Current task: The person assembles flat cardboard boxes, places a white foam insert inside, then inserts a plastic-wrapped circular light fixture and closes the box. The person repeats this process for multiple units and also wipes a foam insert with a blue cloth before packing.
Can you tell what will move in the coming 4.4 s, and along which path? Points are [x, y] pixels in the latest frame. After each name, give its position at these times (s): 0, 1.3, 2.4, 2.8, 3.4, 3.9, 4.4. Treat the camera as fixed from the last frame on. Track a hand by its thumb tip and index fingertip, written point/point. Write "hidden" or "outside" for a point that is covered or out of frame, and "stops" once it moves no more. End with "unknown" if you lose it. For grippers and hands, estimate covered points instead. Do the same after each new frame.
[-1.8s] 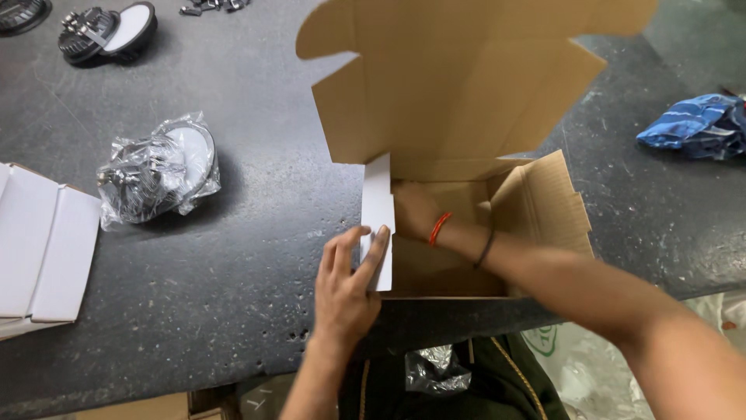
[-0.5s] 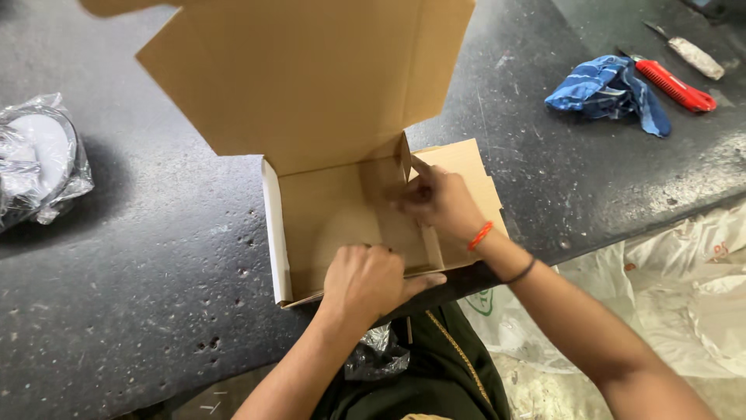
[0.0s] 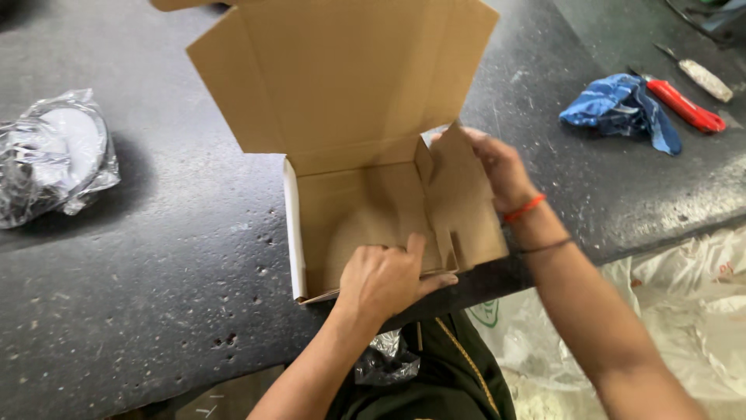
white cardboard box: [364, 210] [374, 181] [376, 161] [382, 202] [385, 189] [367, 98] [359, 102]
plastic-wrapped round light fixture: [26, 169] [103, 183] [372, 194] hidden hidden hidden hidden
left hand: [452, 280]/[406, 251] [167, 199]/[129, 169] [302, 71]/[303, 49] [379, 227]/[362, 175] [322, 246]/[304, 248] [249, 116]/[251, 132] [273, 82]/[249, 68]
right hand: [472, 138]/[442, 136] [446, 161]/[444, 161] [452, 58]/[435, 41] [436, 225]/[407, 190] [502, 239]/[496, 225] [466, 36]/[488, 51] [450, 63]/[478, 80]

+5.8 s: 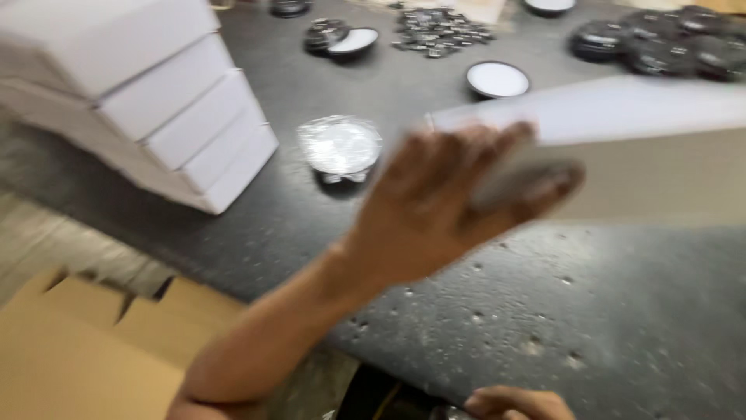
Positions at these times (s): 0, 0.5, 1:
white cardboard box: [606, 152] [123, 8] hidden
left hand: [515, 186]/[554, 177] outside/[78, 11] [187, 135]/[156, 91]
right hand: [512, 385]/[498, 366] [557, 333]/[550, 326] [569, 332]/[562, 324]

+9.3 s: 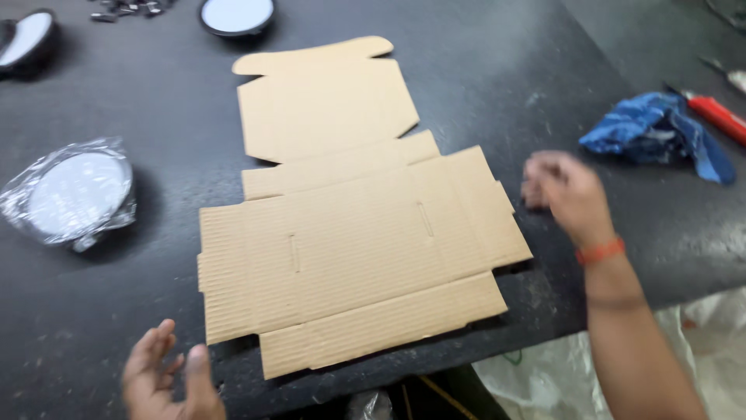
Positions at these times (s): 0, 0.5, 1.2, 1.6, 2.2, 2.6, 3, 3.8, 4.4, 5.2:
white cardboard box: [356, 228] [395, 216] [367, 216] [360, 226] [377, 211] [397, 207] [395, 202] [362, 243] [385, 252] [386, 237]
left hand: [187, 350]/[132, 338] [248, 328]/[240, 291] [364, 295]/[318, 249] [323, 336]/[287, 314] [407, 291]/[352, 233] [364, 267]/[311, 218] [324, 227]/[313, 197] [307, 318]/[279, 277] [304, 326]/[288, 292] [334, 318]/[328, 270]
right hand: [529, 171]/[525, 165] [548, 230]/[526, 223] [411, 280]/[419, 220] [429, 268]/[440, 221] [426, 263]/[424, 217] [453, 235]/[462, 187] [377, 323]/[390, 273] [358, 289]/[357, 281] [306, 178]/[321, 185] [341, 239]/[337, 232]

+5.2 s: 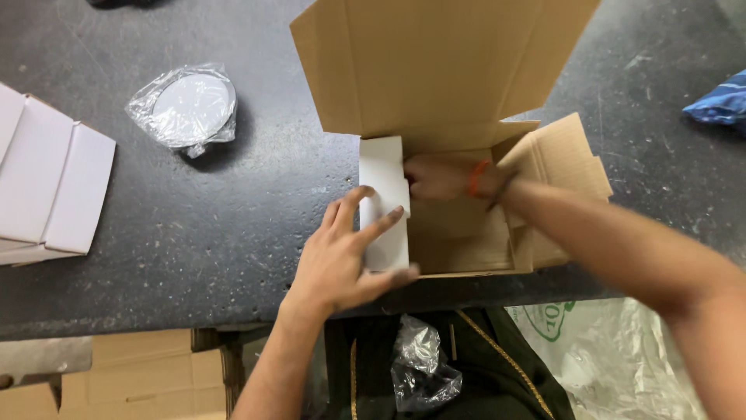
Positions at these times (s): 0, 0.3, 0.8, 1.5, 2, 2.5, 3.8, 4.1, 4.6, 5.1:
white cardboard box: [449, 192] [440, 191] [437, 200] [436, 196] [433, 190] [430, 183] [436, 179] [438, 171] [445, 215] [447, 217]
plastic-wrapped round light fixture: [190, 108] [190, 108] [190, 108] [190, 108] [190, 108] [190, 108] [418, 198] [423, 193] hidden hidden
left hand: [396, 254]/[397, 209] [373, 199]/[353, 175] [514, 300]/[479, 258] [542, 271]/[490, 248] [547, 256]/[499, 229] [562, 238]/[505, 212] [373, 162]/[354, 143] [337, 66]/[331, 57] [399, 176]/[408, 160] [399, 313]/[356, 266]
right hand: [402, 190]/[398, 183] [478, 187]/[477, 184] [516, 165]/[545, 137] [538, 172]/[546, 143] [544, 110]/[509, 117] [493, 174]/[517, 131] [511, 133]/[518, 125] [530, 41]/[533, 11] [564, 135]/[469, 163] [531, 319]/[554, 257]

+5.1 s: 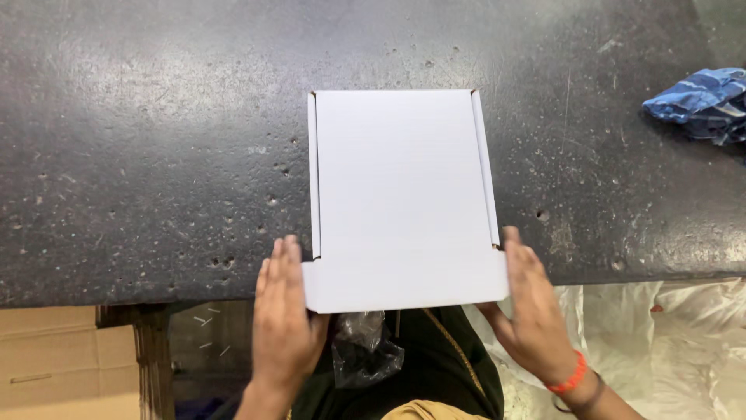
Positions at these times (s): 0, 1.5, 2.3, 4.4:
white cardboard box: [402, 192] [403, 72] [401, 66] hidden
left hand: [342, 291]/[299, 238] [351, 108]/[332, 51] [342, 53]/outside outside
right hand: [474, 299]/[504, 241] [467, 106]/[496, 46] [291, 292]/[270, 290] [463, 193]/[454, 191]

